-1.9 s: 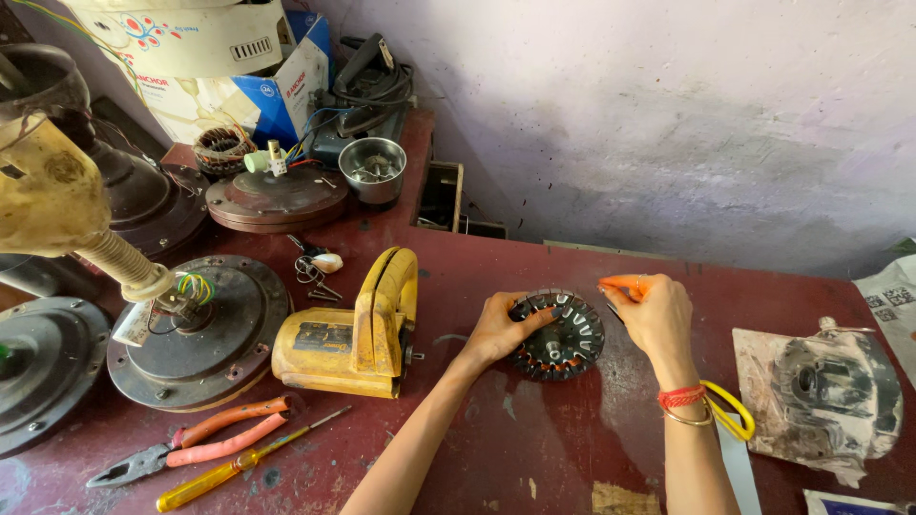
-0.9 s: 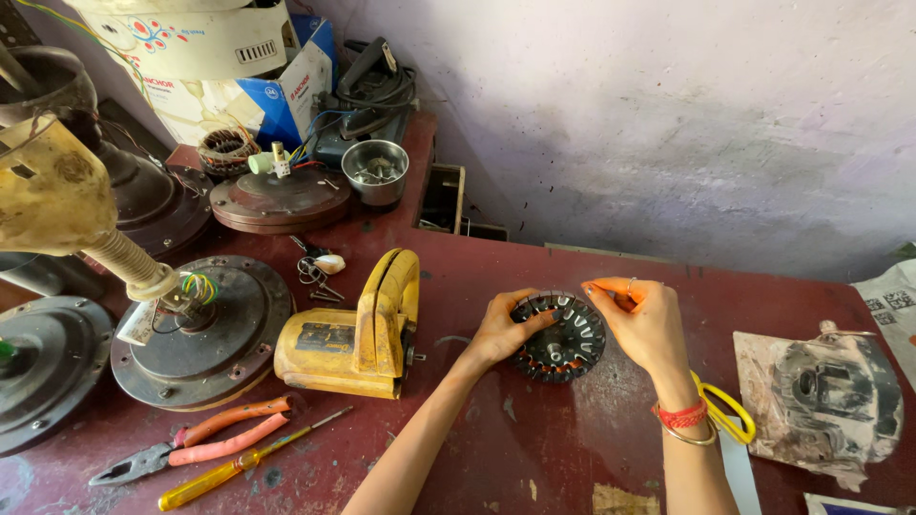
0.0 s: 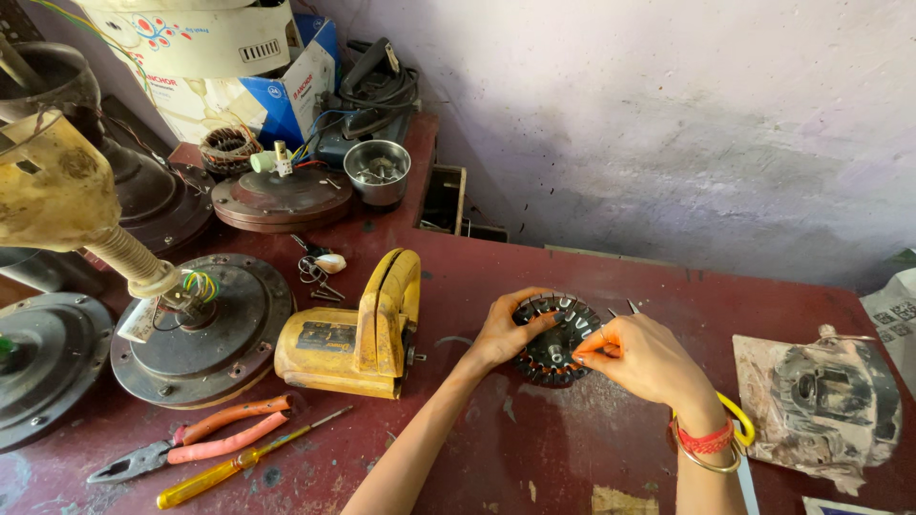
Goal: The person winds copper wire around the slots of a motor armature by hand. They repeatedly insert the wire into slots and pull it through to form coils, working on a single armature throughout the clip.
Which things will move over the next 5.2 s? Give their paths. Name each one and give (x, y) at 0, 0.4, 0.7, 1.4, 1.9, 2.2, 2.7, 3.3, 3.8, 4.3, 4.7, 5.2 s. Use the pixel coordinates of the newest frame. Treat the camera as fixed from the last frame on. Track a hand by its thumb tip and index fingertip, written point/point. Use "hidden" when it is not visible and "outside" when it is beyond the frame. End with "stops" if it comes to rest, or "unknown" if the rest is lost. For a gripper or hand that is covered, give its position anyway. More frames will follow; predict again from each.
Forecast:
thin copper wire: (574, 358) (564, 370) (563, 376) (555, 381) (553, 382) (554, 383) (563, 376) (578, 340) (582, 309) (566, 317) (566, 323) (574, 324)
right hand: (582, 359)/(581, 353) (573, 374)/(564, 365) (570, 375)/(563, 367) (563, 383)/(553, 373) (560, 384)/(551, 374) (564, 385)/(553, 375) (571, 378)/(564, 367) (579, 340)/(587, 298) (589, 311)/(588, 302) (571, 320)/(573, 314) (572, 324)/(573, 319) (580, 326)/(579, 317)

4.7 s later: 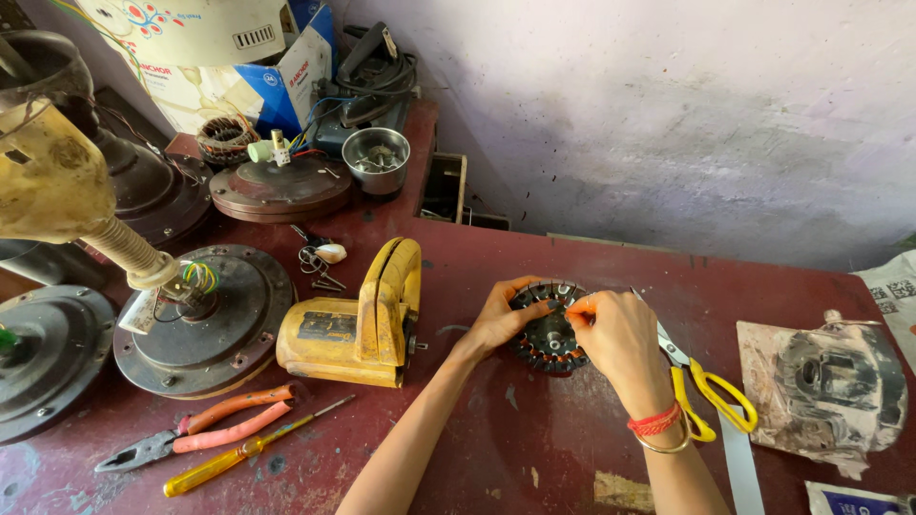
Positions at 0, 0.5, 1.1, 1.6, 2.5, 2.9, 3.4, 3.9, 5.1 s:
thin copper wire: (567, 313) (575, 315) (640, 372) (610, 360) (612, 359) (614, 359) (581, 287) (578, 287) (556, 326)
right hand: (573, 315)/(574, 310) (581, 316)/(580, 307) (583, 312)/(582, 312) (590, 284)/(566, 263) (583, 287)/(562, 263) (597, 281)/(567, 276) (589, 289)/(589, 280) (587, 290)/(585, 285) (563, 326)/(564, 320)

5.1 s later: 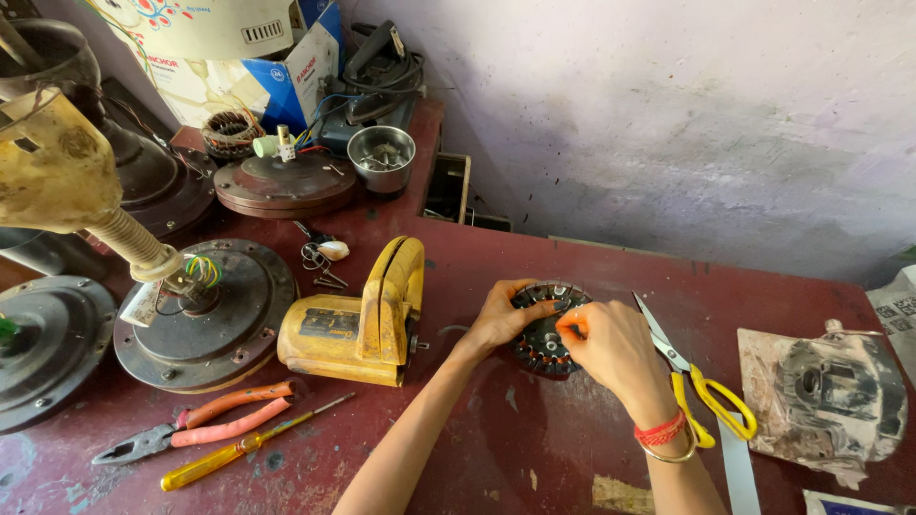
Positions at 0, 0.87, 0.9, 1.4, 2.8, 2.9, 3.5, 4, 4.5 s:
thin copper wire: (558, 328) (558, 311) (558, 311) (573, 294) (610, 361) (611, 363) (616, 369) (623, 371) (623, 372)
left hand: (556, 306)/(555, 297) (564, 311)/(565, 279) (563, 310)/(566, 278) (563, 305)/(564, 280) (561, 306)/(557, 289) (561, 307)/(557, 296) stops
right hand: (565, 328)/(567, 322) (566, 315)/(566, 309) (567, 314)/(567, 308) (589, 295)/(572, 297) (582, 282)/(560, 281) (582, 284)/(557, 284) (586, 286)/(562, 285) (585, 293)/(573, 287) (587, 290)/(573, 286)

